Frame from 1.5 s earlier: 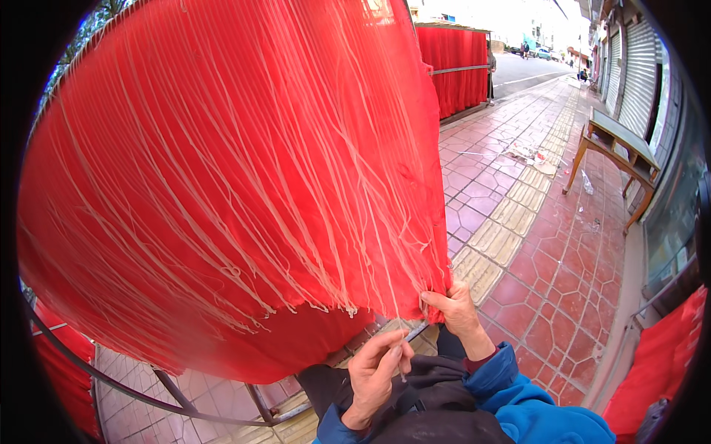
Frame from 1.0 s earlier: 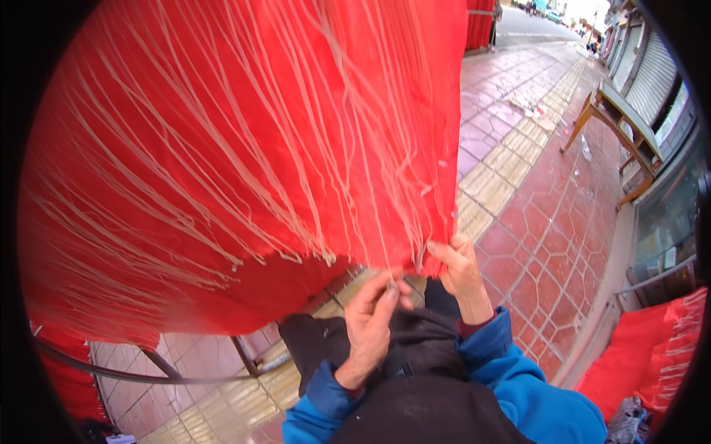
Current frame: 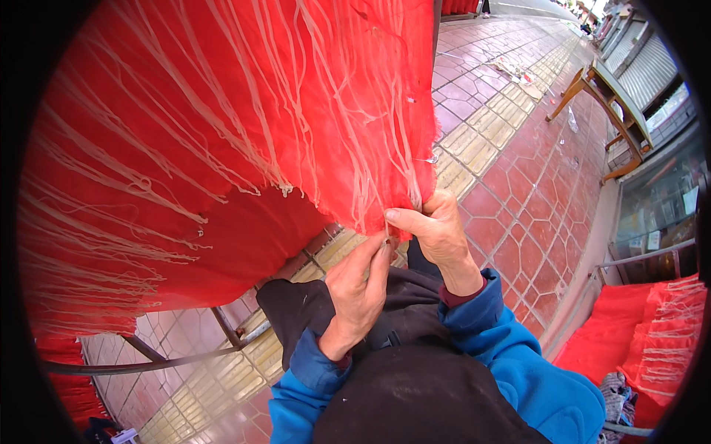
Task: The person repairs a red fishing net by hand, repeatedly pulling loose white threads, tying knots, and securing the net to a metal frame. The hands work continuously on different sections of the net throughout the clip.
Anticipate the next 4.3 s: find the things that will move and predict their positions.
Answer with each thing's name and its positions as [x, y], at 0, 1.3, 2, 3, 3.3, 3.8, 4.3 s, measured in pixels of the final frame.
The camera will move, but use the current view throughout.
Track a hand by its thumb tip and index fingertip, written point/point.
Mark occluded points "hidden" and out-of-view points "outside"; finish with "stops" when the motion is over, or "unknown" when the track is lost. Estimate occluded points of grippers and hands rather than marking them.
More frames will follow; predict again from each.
red fishing net: [228, 128] [166, 88] [162, 112] stops
loose white thread: [387, 233] [361, 277] [380, 264] hidden hidden hidden hidden
left hand: [385, 249]/[383, 234] [356, 280]/[360, 264] [377, 267]/[377, 250] [334, 276]/[340, 264] [340, 273]/[345, 261] [349, 267]/[354, 256] [326, 268]/[332, 259]
right hand: [389, 211]/[382, 203] [385, 162]/[380, 145] [389, 266]/[375, 265] [615, 114]/[614, 87] unknown

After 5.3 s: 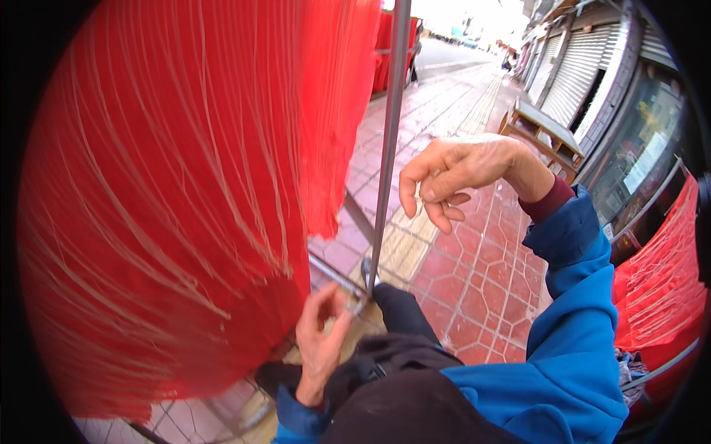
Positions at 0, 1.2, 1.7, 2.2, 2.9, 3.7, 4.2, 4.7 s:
loose white thread: [420, 203] [399, 288] [387, 284] [393, 283] [413, 257] [436, 220] [468, 70] outside
left hand: [346, 314]/[333, 287] [392, 295]/[388, 284] [373, 292]/[372, 289] [380, 293]/[379, 287] [410, 269]/[407, 256] [410, 295]/[410, 276] [383, 319]/[383, 310] [360, 309]/[362, 301]
right hand: [431, 198]/[416, 217] [407, 284]/[375, 282] [406, 279]/[385, 273] [404, 279]/[401, 281] [423, 252]/[415, 254] [447, 213]/[441, 211] [493, 52]/[480, 48] outside

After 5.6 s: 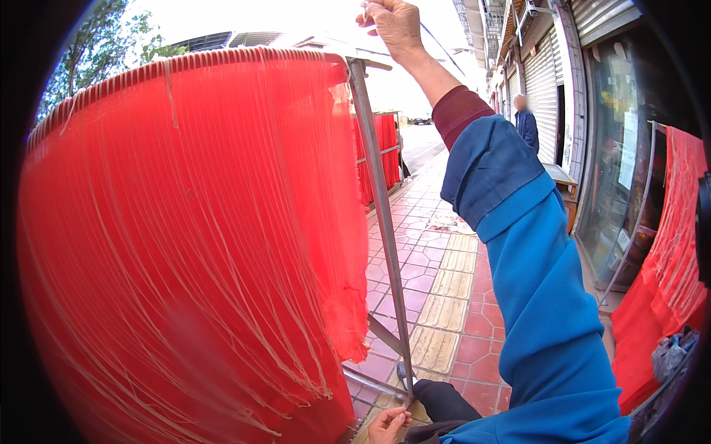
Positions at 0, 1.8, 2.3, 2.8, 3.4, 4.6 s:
red fishing net: [200, 250] [200, 250] [200, 250] [264, 364] [288, 376] [292, 368]
left hand: [403, 414]/[405, 410] [402, 426]/[405, 422] outside/[412, 442] [390, 417]/[382, 408] [388, 411]/[378, 392] [395, 414]/[387, 414]

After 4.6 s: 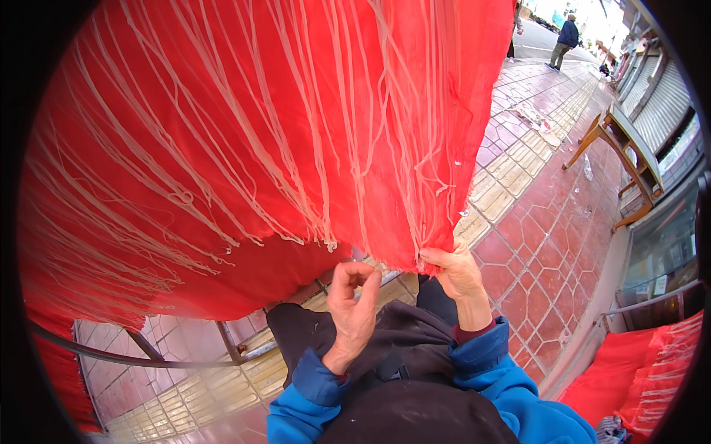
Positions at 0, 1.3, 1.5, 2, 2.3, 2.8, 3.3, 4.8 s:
red fishing net: [261, 144] [240, 122] [236, 123] [218, 105] [202, 101] [204, 95] [195, 95] [217, 90]
long white thread: hidden [382, 179] [378, 182] [363, 168] [371, 96] [378, 68] [373, 75] [421, 206]
left hand: [379, 273]/[370, 268] [384, 209]/[371, 190] [390, 214]/[386, 197] [358, 202]/[353, 194] [364, 121]/[354, 110] [380, 96]/[373, 80] [372, 105]/[380, 86] [390, 191]/[380, 172]
right hand: [422, 251]/[420, 242] [432, 238]/[429, 233] [430, 240]/[427, 234] [427, 254]/[426, 249] [425, 264]/[423, 253] [423, 267]/[420, 257] [429, 257]/[422, 255] [448, 220]/[448, 190]

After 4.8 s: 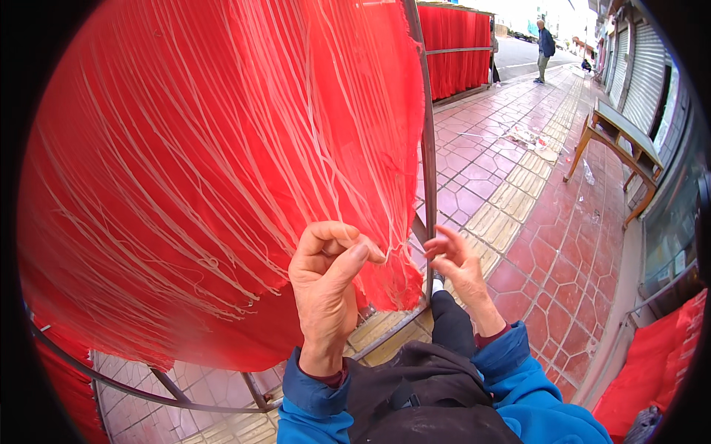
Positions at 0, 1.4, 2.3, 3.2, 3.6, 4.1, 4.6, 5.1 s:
red fishing net: [228, 178] [258, 174] [227, 191] [222, 183] [254, 196] [263, 184] [254, 202] [280, 197]
long white thread: [383, 255] [304, 223] [279, 226] [330, 235] [352, 263] [315, 246] [364, 269] [358, 278]
left hand: [358, 247]/[349, 235] [319, 256]/[312, 241] [287, 290]/[288, 257] [345, 281]/[343, 246] [376, 291]/[369, 281] [326, 302]/[322, 290] [384, 302]/[378, 281] [376, 303]/[376, 294]
right hand: [434, 260]/[432, 234] [441, 232]/[435, 232] [423, 212]/[413, 205] [388, 242]/[376, 221] [414, 250]/[404, 227] [437, 238]/[428, 217] [427, 272]/[415, 244] [440, 268]/[432, 257]

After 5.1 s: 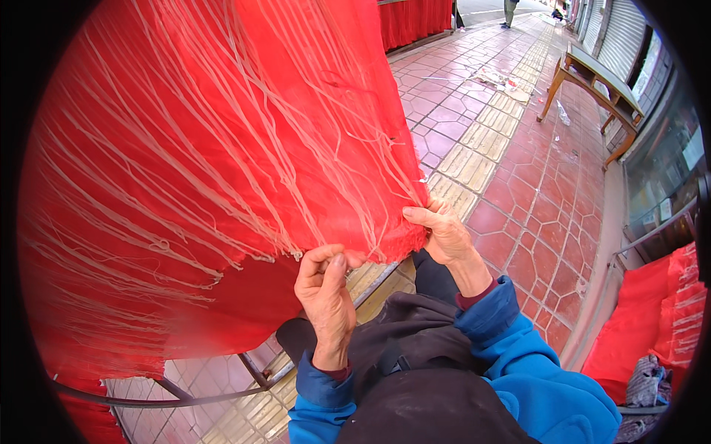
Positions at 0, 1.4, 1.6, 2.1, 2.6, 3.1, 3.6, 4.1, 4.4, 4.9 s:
red fishing net: [222, 161] [173, 138] [167, 132] [194, 154] [174, 163] [166, 163] [150, 151] [154, 152] [153, 154] [188, 174]
long white thread: [315, 233] [240, 194] [227, 194] [264, 222] [277, 221] [281, 218] [252, 222] [340, 236] [372, 258] [352, 222]
left hand: [339, 259]/[338, 248] [246, 330]/[244, 323] [222, 339]/[220, 332] [308, 330]/[310, 318] [324, 315]/[327, 303] [323, 311]/[329, 301] [274, 330]/[278, 322] [366, 293]/[368, 272] [397, 288]/[397, 268] [337, 289]/[323, 267]
right hand: [408, 211]/[397, 200] [420, 187]/[414, 168] [421, 180]/[414, 161] [396, 181]/[389, 170] [382, 179]/[380, 163] [330, 220]/[325, 219] [356, 197]/[351, 200] [344, 214]/[339, 214] [339, 233]/[334, 234] [360, 228]/[347, 229]

